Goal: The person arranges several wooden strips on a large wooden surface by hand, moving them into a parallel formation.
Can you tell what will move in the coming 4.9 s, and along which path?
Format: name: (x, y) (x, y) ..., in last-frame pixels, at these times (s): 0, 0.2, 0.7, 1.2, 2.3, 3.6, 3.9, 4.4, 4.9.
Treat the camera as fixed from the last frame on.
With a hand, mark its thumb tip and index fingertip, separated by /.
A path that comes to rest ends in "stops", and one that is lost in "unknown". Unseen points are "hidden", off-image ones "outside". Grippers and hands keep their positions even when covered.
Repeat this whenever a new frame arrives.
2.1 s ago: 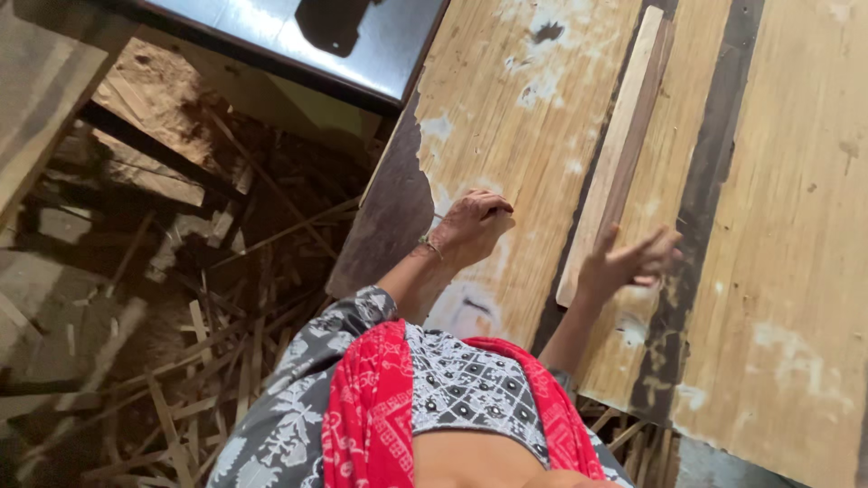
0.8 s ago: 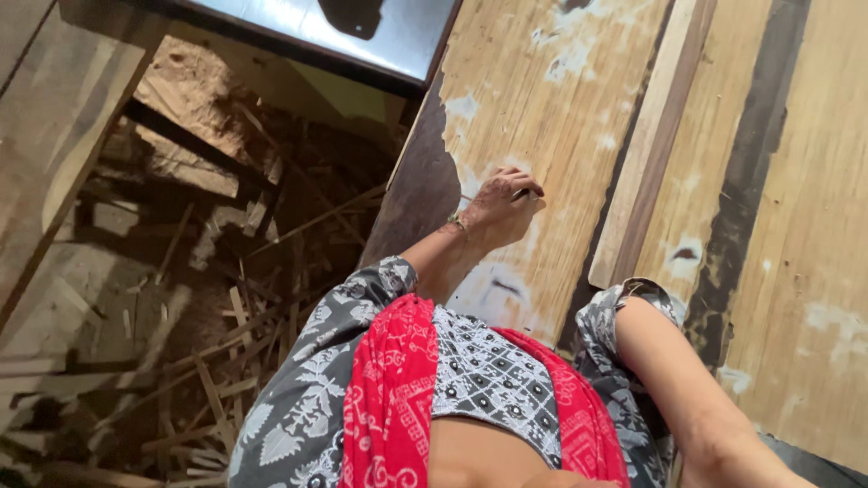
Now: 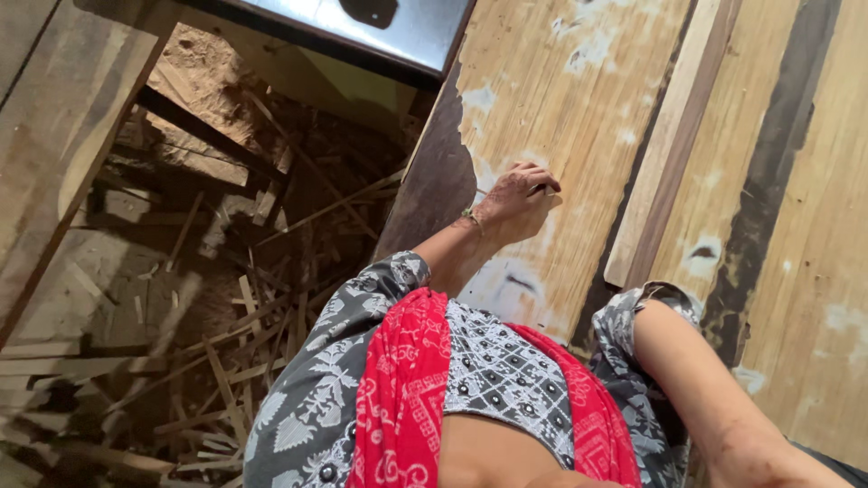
left hand: (555, 204)/(552, 200) (556, 201)/(553, 198) (550, 203)/(549, 202) (543, 203)/(543, 200) (541, 200)/(543, 194) (537, 200)/(540, 197) (534, 197)/(539, 196) (515, 186)/(515, 184) (518, 199)/(518, 196)

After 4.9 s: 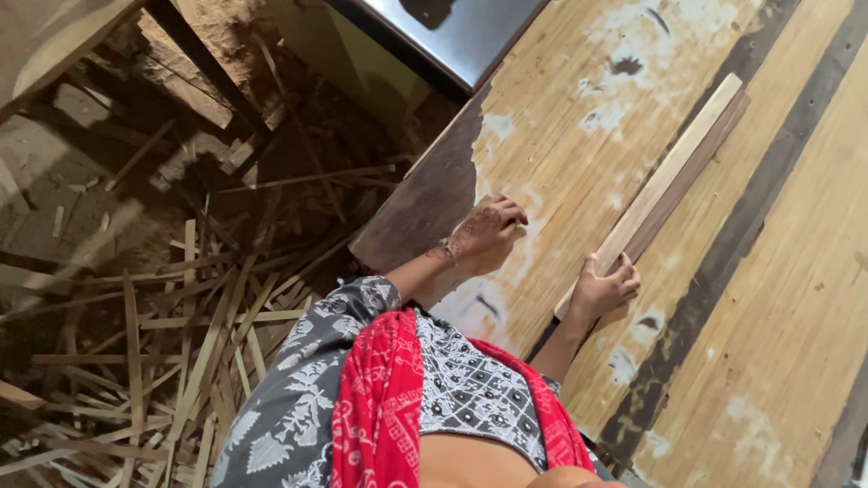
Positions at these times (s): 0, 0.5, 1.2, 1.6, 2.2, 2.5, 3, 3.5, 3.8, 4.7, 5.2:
pale wooden strip: (647, 198) (657, 198) (689, 210) (715, 246) (635, 250) (633, 249) (662, 209) (676, 180) (676, 180) (676, 180) (652, 180)
dark brown wooden strip: (660, 213) (668, 214) (698, 229) (718, 265) (644, 275) (641, 271) (670, 226) (684, 198) (684, 198) (684, 198) (663, 196)
grey-streaked wooden strip: hidden hidden hidden hidden hidden hidden hidden hidden hidden (231, 69) (539, 156)
left hand: (520, 234)/(520, 232) (523, 238)/(522, 239) (501, 213)/(508, 207) (500, 223)/(506, 219) (500, 228)/(506, 225) (500, 227)/(507, 224) (503, 217)/(508, 213) (492, 193)/(499, 182) (465, 76)/(475, 66) (226, 180)/(212, 194) (477, 232)/(472, 194)
right hand: (592, 256)/(624, 256) (596, 261)/(631, 261) (631, 278)/(667, 305) (659, 295)/(683, 325) (596, 290)/(627, 310) (607, 276)/(642, 294) (619, 264)/(651, 288) (626, 252)/(660, 278) (629, 252)/(661, 279) (611, 253)/(644, 278) (588, 248)/(631, 263)

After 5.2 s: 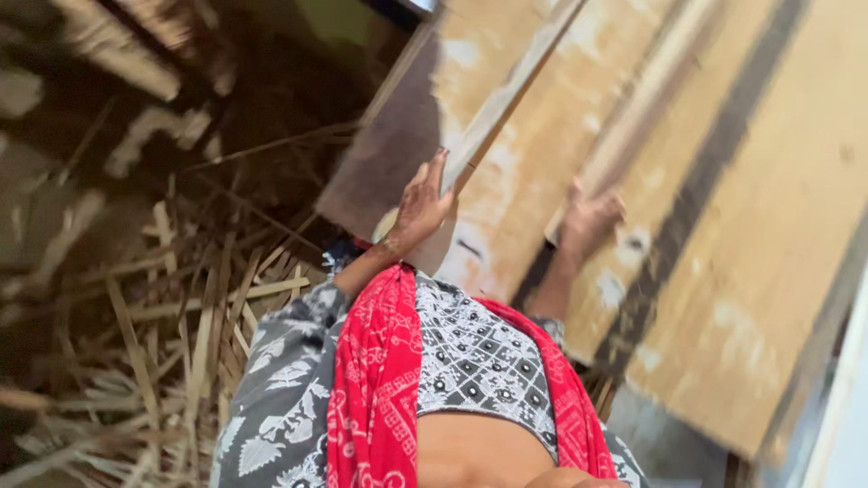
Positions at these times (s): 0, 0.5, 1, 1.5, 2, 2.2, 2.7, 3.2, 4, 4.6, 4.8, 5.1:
pale wooden strip: (635, 102) (632, 125) (630, 110) (625, 112) (652, 104) (686, 106) (743, 166) (700, 187) (732, 158) stops
dark brown wooden strip: (647, 118) (650, 139) (642, 125) (638, 125) (663, 127) (691, 129) (746, 188) (706, 206) (739, 181) stops
grey-streaked wooden strip: (509, 95) (646, 120) (587, 130) (590, 126) (637, 99) (673, 101) (732, 160) (695, 178) (717, 151) stops
left hand: (454, 187)/(443, 147) (534, 237)/(545, 189) (534, 243)/(547, 204) (526, 238)/(540, 217) (529, 249)/(530, 247) (532, 246)/(533, 244) (528, 252)/(537, 245) (526, 253)/(537, 246) (516, 252)/(529, 245) stops
right hand: (574, 185)/(619, 194) (591, 182)/(630, 186) (553, 196)/(605, 200) (568, 188)/(625, 199) (583, 182)/(635, 195) (605, 190)/(657, 203) (656, 222)/(704, 239) (627, 232)/(664, 230) (627, 219)/(666, 225) stops

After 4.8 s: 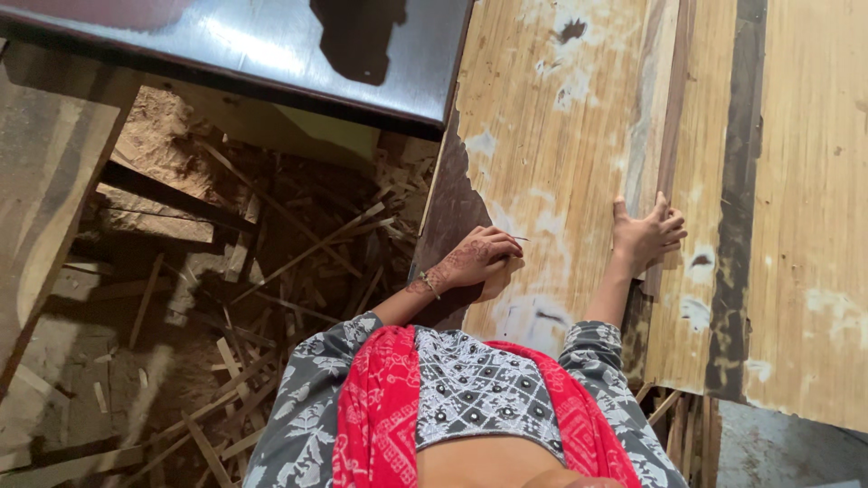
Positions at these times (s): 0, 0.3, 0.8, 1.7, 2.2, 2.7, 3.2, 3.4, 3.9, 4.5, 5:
left hand: (507, 264)/(517, 257) (507, 265)/(515, 259) (503, 262)/(513, 254) (498, 258)/(505, 253) (468, 224)/(468, 208) (465, 213)/(465, 200) stops
right hand: (617, 203)/(660, 199) (617, 203)/(660, 198) (616, 203)/(658, 200) (608, 203)/(655, 200) (608, 193)/(651, 185) (604, 185)/(645, 174) (603, 190)/(643, 177) stops

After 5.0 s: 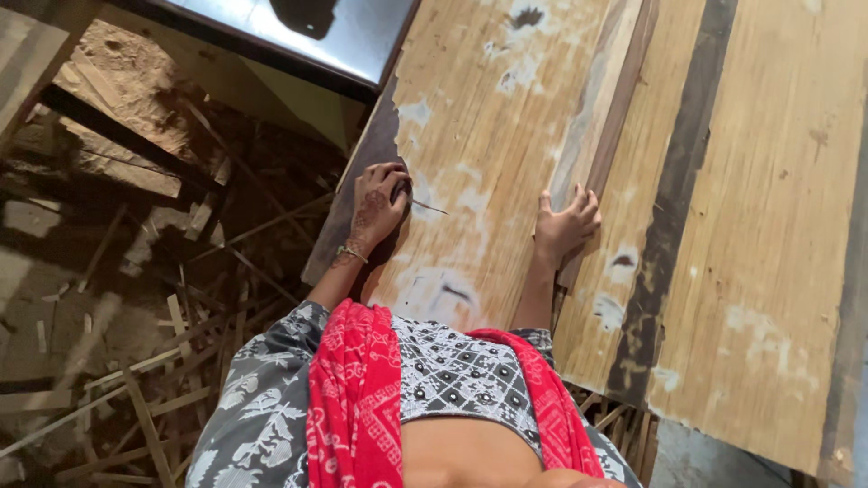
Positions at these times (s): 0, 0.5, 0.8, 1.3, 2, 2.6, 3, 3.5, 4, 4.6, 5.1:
left hand: (404, 191)/(406, 179) (404, 190)/(405, 178) (404, 191)/(406, 178) (405, 189)/(406, 177) (404, 189)/(406, 177) (401, 191)/(403, 179) (402, 193)/(403, 180) (403, 193)/(402, 180) (411, 212)/(414, 197) (421, 209)/(421, 192) (422, 175)/(422, 151)
right hand: (545, 196)/(580, 187) (545, 197)/(581, 187) (546, 197)/(581, 188) (548, 196)/(583, 187) (547, 195)/(581, 186) (546, 192)/(578, 183) (547, 192)/(580, 184) (549, 190)/(581, 182) (548, 203)/(582, 196) (548, 198)/(580, 190) (484, 209)/(514, 185)

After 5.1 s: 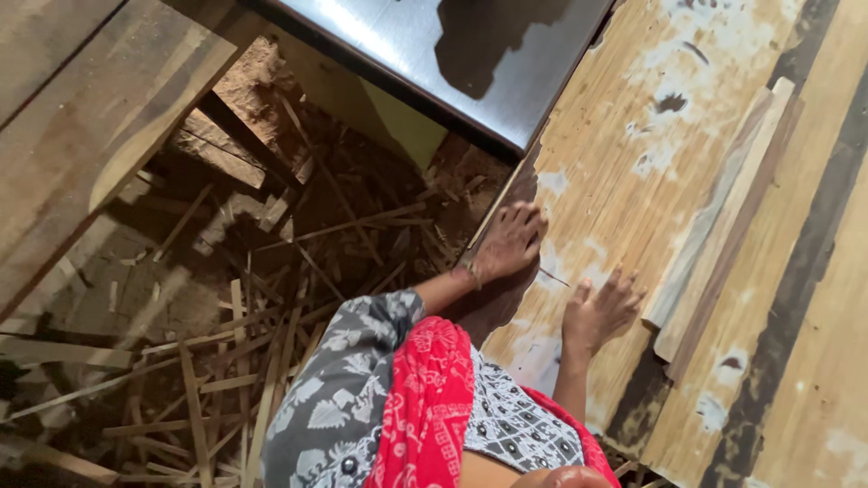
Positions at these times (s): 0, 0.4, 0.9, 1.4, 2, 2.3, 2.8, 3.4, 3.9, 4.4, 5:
pale wooden strip: (724, 220) (724, 220) (724, 220) (724, 220) (724, 220) (724, 220) (722, 263) (733, 221) stops
dark brown wooden strip: (736, 239) (736, 239) (736, 239) (736, 239) (736, 239) (736, 239) (733, 282) (749, 237) stops
reddish-brown wooden strip: hidden (365, 11) (360, 45) (368, 111) (559, 208) (666, 255) (712, 253) (696, 227) stops
thin brown wooden offcut: hidden (381, 16) (369, 59) (436, 66) (436, 66) (436, 66) (436, 66) (436, 66) (420, 38) (315, 220) hidden
left hand: (538, 242)/(543, 220) (461, 56)/(465, 37) (337, 104)/(307, 88) (352, 219)/(323, 219) (499, 319)/(482, 302) (568, 340)/(558, 307) (612, 327)/(617, 291) (561, 250)/(566, 225) (403, 99)/(395, 74) (306, 323)/(291, 326) (409, 208)/(408, 202)
right hand: (588, 283)/(625, 267) (583, 283)/(612, 270) (580, 282)/(606, 270) (581, 282)/(606, 268) (598, 290)/(614, 271) (652, 336)/(670, 318) (689, 352)/(710, 350) (661, 306)/(692, 297) (679, 305)/(707, 301) (675, 307)/(702, 303) (656, 293)/(702, 299)

